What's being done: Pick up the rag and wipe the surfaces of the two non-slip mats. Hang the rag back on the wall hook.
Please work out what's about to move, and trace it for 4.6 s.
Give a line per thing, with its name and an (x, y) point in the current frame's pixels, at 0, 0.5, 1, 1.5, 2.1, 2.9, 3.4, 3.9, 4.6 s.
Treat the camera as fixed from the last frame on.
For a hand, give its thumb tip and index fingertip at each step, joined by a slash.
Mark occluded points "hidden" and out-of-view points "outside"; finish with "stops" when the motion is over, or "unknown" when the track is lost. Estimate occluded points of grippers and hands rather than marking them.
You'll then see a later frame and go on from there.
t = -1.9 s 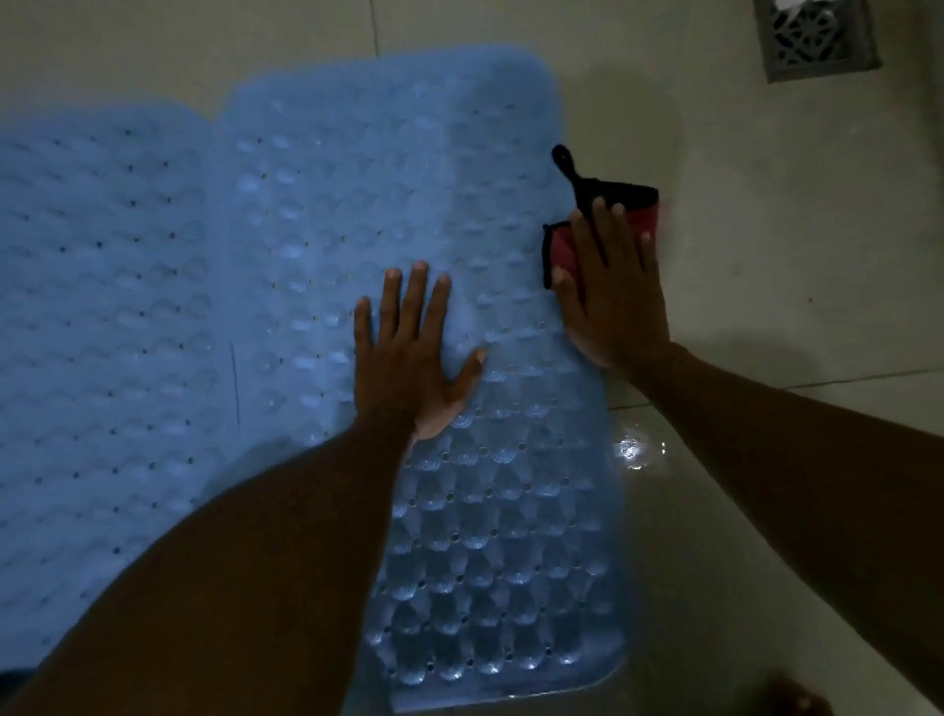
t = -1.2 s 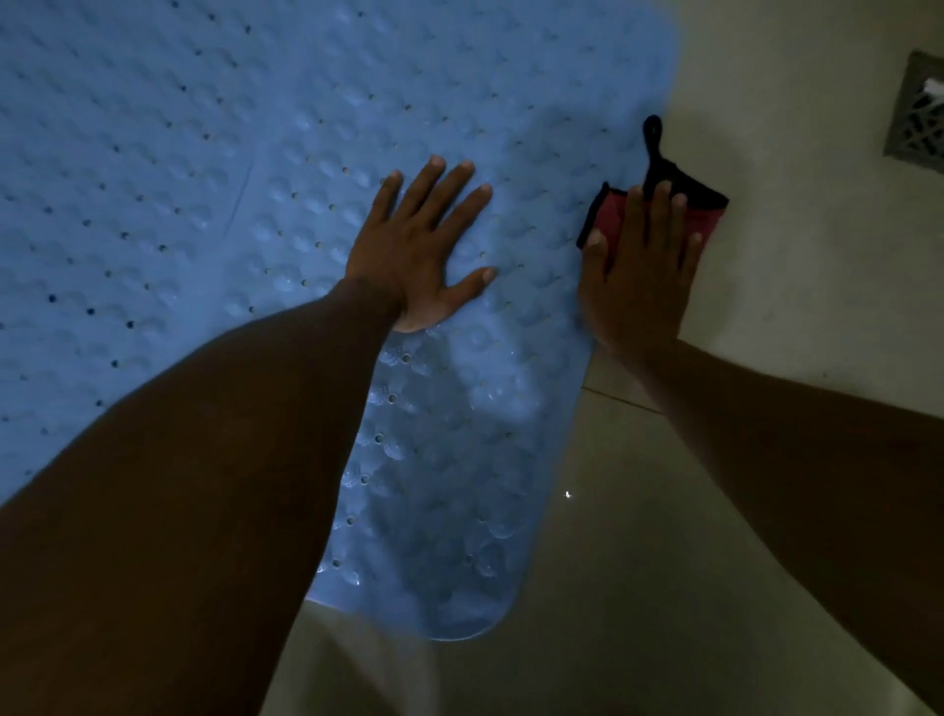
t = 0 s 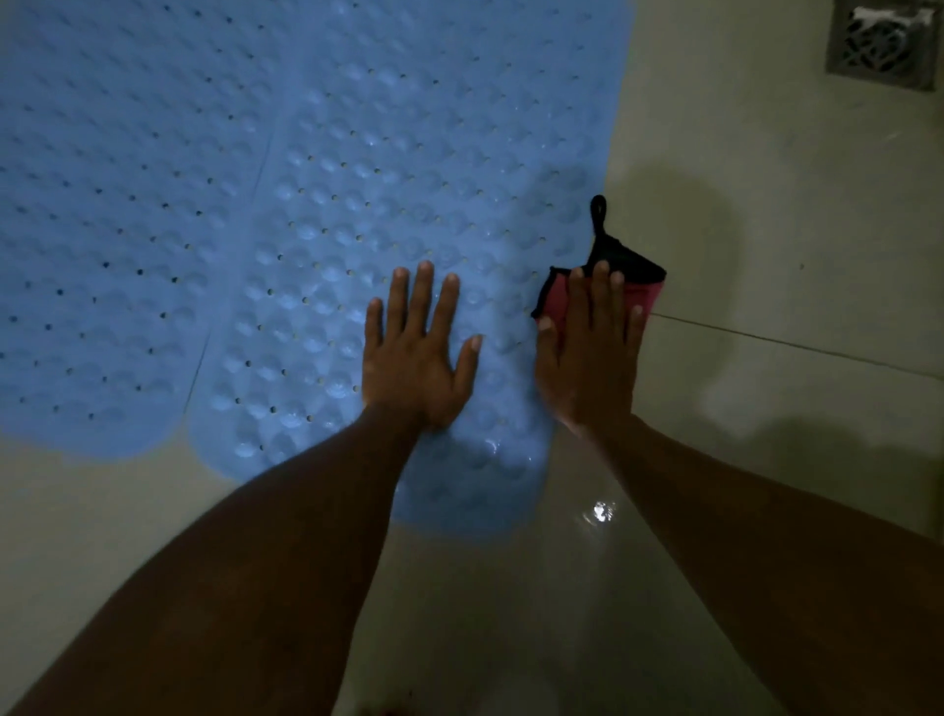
red rag with black trim: (600, 294) (582, 400) (568, 454) (571, 450) (444, 572) (302, 507) (249, 554) (150, 541) hidden
left hand: (470, 338)/(444, 277) (475, 333)/(443, 281) (487, 445)/(454, 390) (610, 505)/(600, 444) (497, 605)/(466, 548) (343, 505)/(302, 471) (290, 556)/(257, 534) (53, 504)/(86, 514) unknown
right hand: (553, 322)/(586, 276) (541, 441)/(565, 384) (556, 482)/(549, 432) (483, 334)/(477, 277) (483, 336)/(479, 277) (481, 335)/(480, 275) (481, 332)/(482, 276) (306, 397)/(343, 402) unknown

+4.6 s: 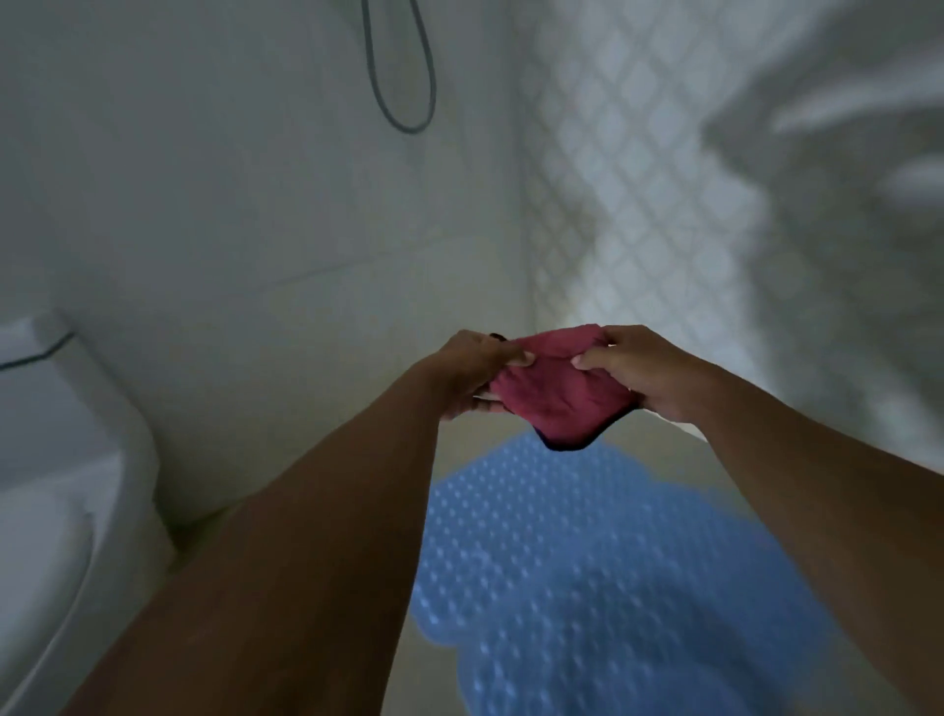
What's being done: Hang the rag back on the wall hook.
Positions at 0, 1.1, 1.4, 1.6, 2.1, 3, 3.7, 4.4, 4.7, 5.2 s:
red rag with black trim: (562, 387) (547, 321) (530, 297) (522, 215) outside hidden hidden hidden hidden hidden
left hand: (533, 367)/(517, 358) (516, 275)/(501, 292) (510, 249)/(503, 260) (506, 181)/(486, 195) outside unknown
right hand: (574, 365)/(565, 351) (562, 291)/(563, 257) (533, 274)/(546, 259) (534, 184)/(547, 170) outside unknown

